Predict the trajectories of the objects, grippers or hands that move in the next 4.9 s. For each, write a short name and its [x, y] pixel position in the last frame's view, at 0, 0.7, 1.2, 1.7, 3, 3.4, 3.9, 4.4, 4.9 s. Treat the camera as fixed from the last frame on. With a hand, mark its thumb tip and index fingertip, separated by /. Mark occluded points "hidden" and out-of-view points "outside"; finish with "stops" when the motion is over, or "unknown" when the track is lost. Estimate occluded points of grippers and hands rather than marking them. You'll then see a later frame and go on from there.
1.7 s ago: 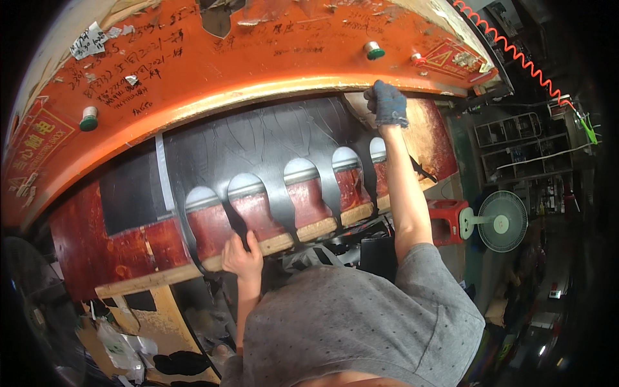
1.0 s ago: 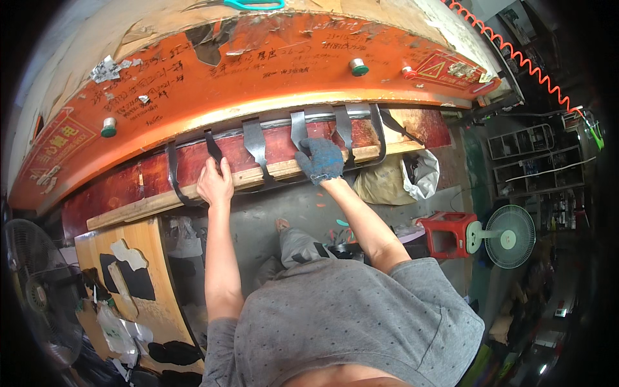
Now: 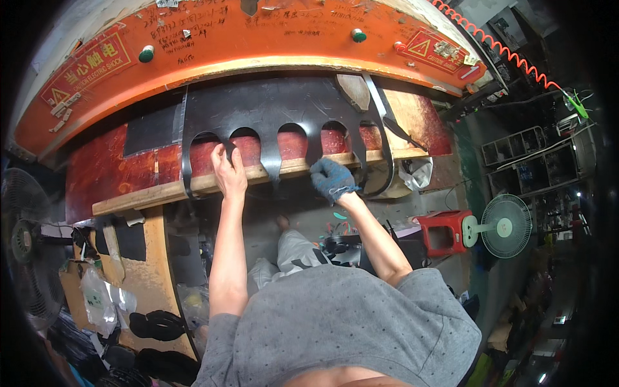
large black rubber sheet: [276, 111] [263, 132] [273, 149] [266, 156] [264, 118] [270, 101] [272, 104] [248, 115] [254, 135]
sole-shaped cutting die: [354, 92] [358, 101] [374, 132] [335, 110] hidden hidden hidden hidden hidden
left hand: [238, 151]/[234, 150] [198, 222]/[199, 213] [268, 203]/[264, 212] [242, 231]/[239, 242] [214, 141]/[216, 156] [211, 110]/[210, 127] [215, 115]/[207, 130] [225, 137]/[217, 148] [237, 149]/[227, 159]
right hand: [314, 175]/[316, 171] [344, 116]/[364, 96] [374, 125]/[372, 109] [332, 119]/[329, 94] [363, 40]/[356, 44] [330, 110]/[334, 100] [327, 114]/[332, 112] [258, 135]/[253, 99] [336, 53]/[321, 51]

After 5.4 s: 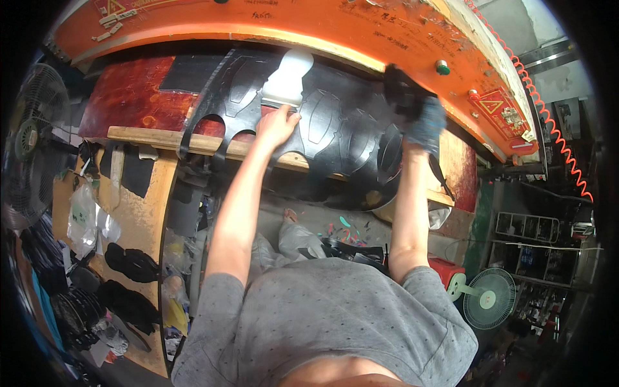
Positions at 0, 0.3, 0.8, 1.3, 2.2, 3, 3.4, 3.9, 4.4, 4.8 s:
large black rubber sheet: [308, 124] [295, 129] [307, 126] [296, 124] [315, 130] [298, 124] [298, 124] [305, 114] [301, 115] [289, 126]
bunch of black rubber sole cutouts: [404, 94] [328, 105] [395, 89] [354, 122] [432, 142] [433, 125] [373, 61] [239, 90] [239, 87] [353, 48]
left hand: [300, 119]/[291, 116] [299, 113]/[302, 121] [301, 123]/[299, 98] [336, 137]/[341, 139] [373, 152]/[370, 158] [370, 159]/[369, 141] [206, 125]/[213, 123] [238, 116]/[242, 115] [236, 116]/[241, 112] [227, 110]/[235, 111]
right hand: [406, 98]/[401, 90] [310, 158]/[311, 119] [392, 98]/[405, 91] [353, 165]/[355, 135] [447, 160]/[446, 145] [415, 148]/[414, 132] [402, 74]/[402, 61] [257, 112]/[248, 93] [252, 107]/[242, 90] [363, 66]/[369, 57]

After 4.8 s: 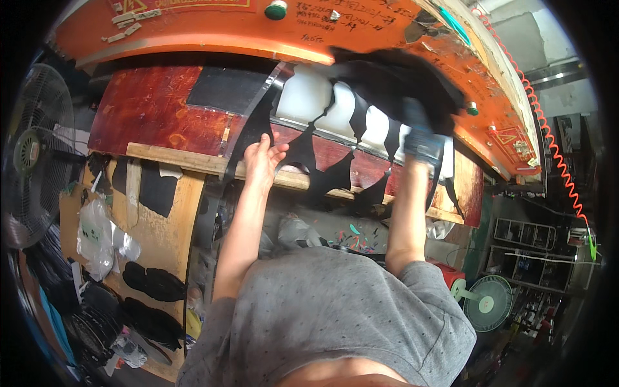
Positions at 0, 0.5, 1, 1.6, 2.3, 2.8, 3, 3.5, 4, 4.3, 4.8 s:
bunch of black rubber sole cutouts: [399, 85] [423, 134] [379, 122] [334, 83] [371, 108] [362, 125] [376, 124] [405, 132] [390, 164] [413, 197] [461, 225]
left hand: [264, 133]/[271, 134] [270, 186]/[260, 163] [366, 134]/[352, 103] [315, 92]/[311, 80] [366, 120]/[352, 87] [321, 90]/[342, 93] [327, 88]/[347, 88] [402, 130]/[385, 113] [386, 139]/[385, 139] [417, 175]/[406, 162] [453, 164]/[451, 181]
right hand: [408, 106]/[413, 95] [447, 146]/[459, 131] [392, 141]/[401, 108] [336, 123]/[352, 86] [366, 139]/[372, 115] [378, 147]/[382, 122] [382, 139]/[385, 121] [393, 156]/[389, 155] [424, 169]/[419, 160] [417, 188]/[423, 178] [494, 250]/[486, 248]

